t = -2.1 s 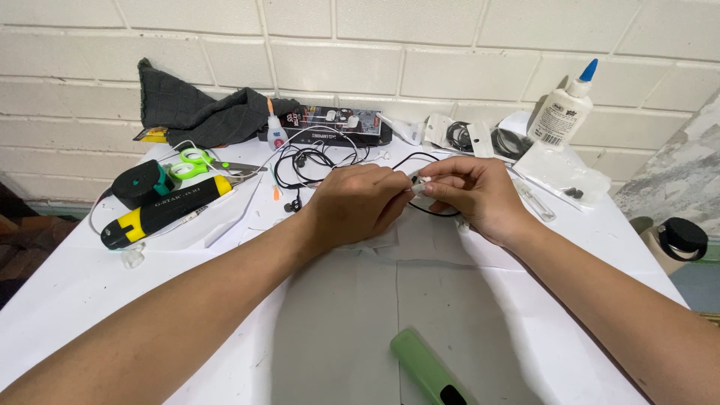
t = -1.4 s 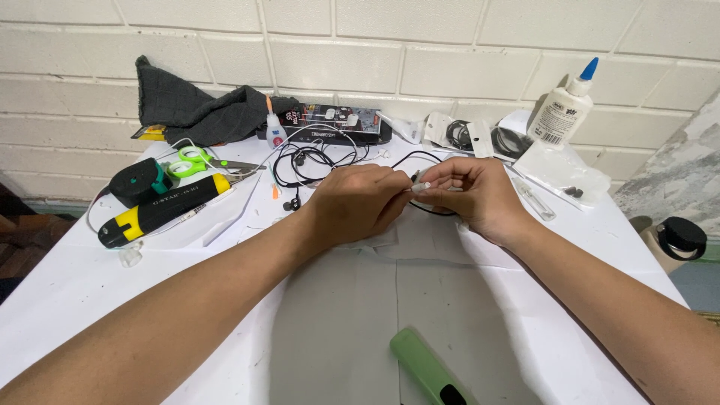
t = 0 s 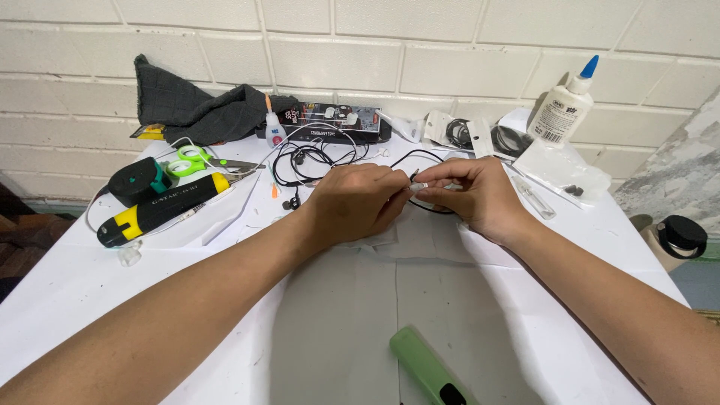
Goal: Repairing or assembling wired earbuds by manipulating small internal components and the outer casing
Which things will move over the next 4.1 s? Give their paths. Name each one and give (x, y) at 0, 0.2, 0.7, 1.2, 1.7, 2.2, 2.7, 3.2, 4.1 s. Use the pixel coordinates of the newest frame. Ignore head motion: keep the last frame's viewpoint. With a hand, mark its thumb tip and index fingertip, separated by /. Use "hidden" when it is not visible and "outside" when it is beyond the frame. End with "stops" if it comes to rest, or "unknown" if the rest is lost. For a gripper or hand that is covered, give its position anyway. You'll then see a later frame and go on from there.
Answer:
left hand: (405, 185)/(406, 188) (405, 186)/(403, 189) (405, 187)/(402, 191) (405, 187)/(403, 191) (404, 187)/(397, 194) (406, 185)/(392, 196) (405, 186)/(390, 197) stops

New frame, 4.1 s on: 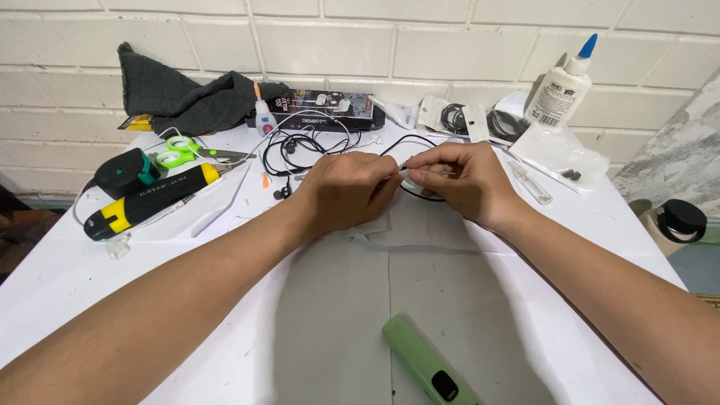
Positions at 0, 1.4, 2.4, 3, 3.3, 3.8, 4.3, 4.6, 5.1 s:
right hand: (414, 180)/(413, 169) (411, 183)/(403, 172) (409, 190)/(405, 181) stops

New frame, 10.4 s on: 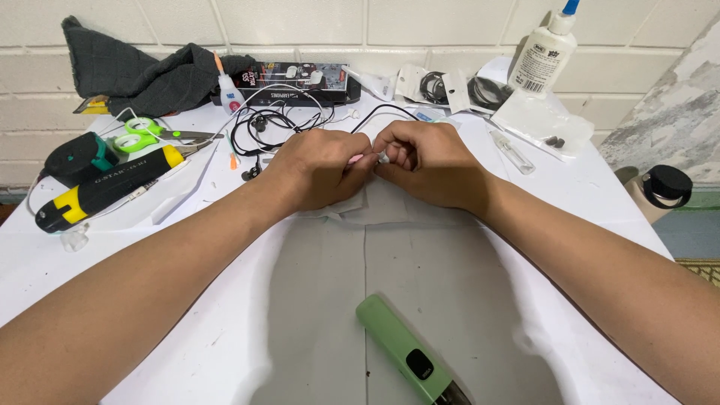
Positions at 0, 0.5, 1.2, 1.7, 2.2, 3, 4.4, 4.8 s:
small translucent white earbud casing: (382, 158) (383, 158) (382, 158) (382, 158) (382, 155) (384, 150) (410, 154) (408, 152)
right hand: (378, 166)/(377, 156) (379, 167)/(377, 155) (379, 167)/(377, 155) (379, 167)/(377, 156) (385, 163)/(380, 154) (386, 155)/(381, 150) (411, 143)/(439, 169) (440, 115)/(457, 161)

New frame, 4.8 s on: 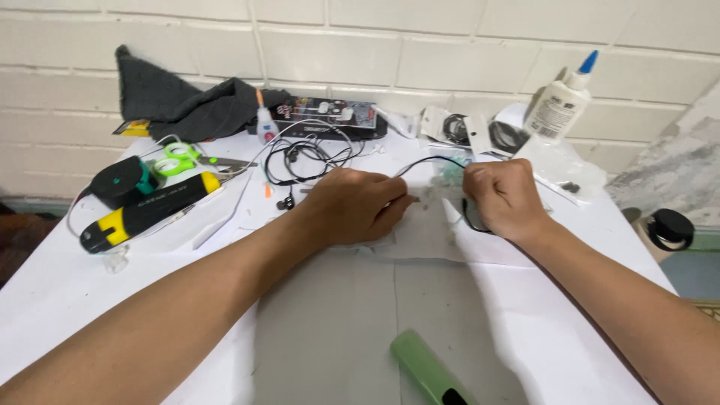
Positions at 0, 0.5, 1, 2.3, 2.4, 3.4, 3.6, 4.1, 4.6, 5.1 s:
small translucent white earbud casing: (436, 192) (434, 189) (431, 187) (422, 191) (421, 193) (422, 194) (426, 191) (426, 192) (421, 198) (425, 189)
right hand: (469, 160)/(483, 203) (448, 205)/(455, 204) (438, 196)/(425, 181) (434, 205)/(427, 188) (432, 204)/(425, 182) (429, 205)/(423, 170) (433, 199)/(428, 164) (432, 200)/(428, 164) (428, 210)/(421, 175) (433, 196)/(429, 166)

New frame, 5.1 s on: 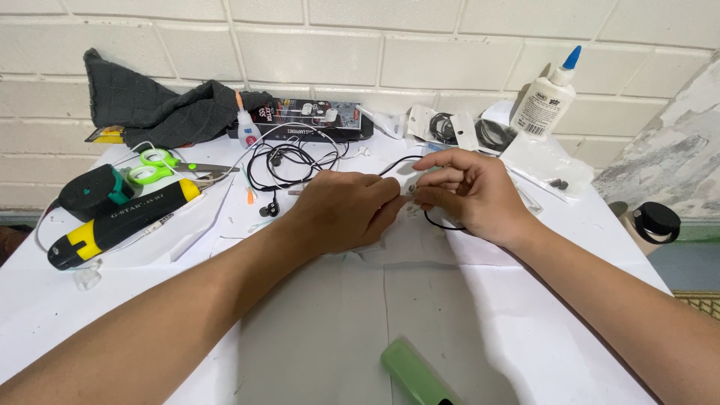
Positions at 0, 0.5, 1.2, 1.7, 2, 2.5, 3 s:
right hand: (420, 198)/(414, 167) (415, 210)/(402, 181) (419, 204)/(412, 168) (419, 207)/(409, 170) (419, 211)/(408, 172) (420, 209)/(410, 169) (418, 216)/(405, 177)

